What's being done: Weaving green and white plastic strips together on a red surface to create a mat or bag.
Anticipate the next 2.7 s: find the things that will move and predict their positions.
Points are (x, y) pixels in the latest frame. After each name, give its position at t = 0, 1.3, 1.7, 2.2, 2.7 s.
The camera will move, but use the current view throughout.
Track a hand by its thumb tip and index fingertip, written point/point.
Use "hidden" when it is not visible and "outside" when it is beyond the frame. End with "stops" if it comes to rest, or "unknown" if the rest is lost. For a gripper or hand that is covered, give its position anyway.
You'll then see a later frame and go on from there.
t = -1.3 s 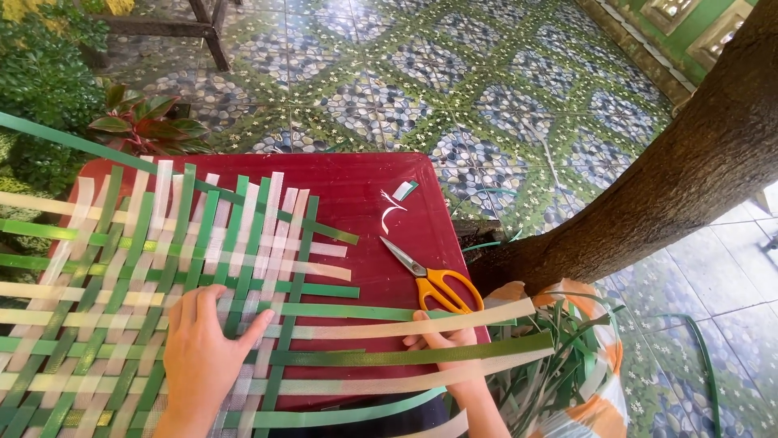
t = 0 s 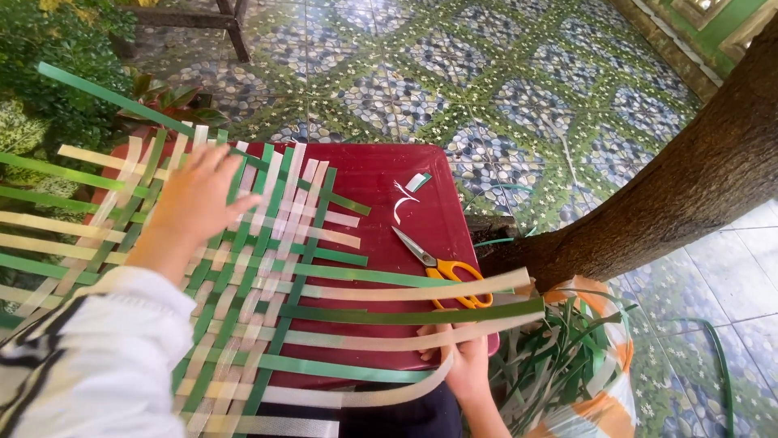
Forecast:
woven green and white strip mat: (182, 286) (190, 268) (190, 267) (194, 265) (196, 266)
long teal-green plastic strip: (201, 134) (190, 171) stops
left hand: (263, 204)/(244, 160) (305, 213)/(268, 194) (304, 206)/(266, 197) (315, 228)/(290, 199) (314, 229)/(292, 192)
right hand: (442, 316)/(420, 337) (433, 307)/(417, 319) (430, 302)/(413, 329) (430, 305)/(414, 329) (431, 310)/(414, 318)

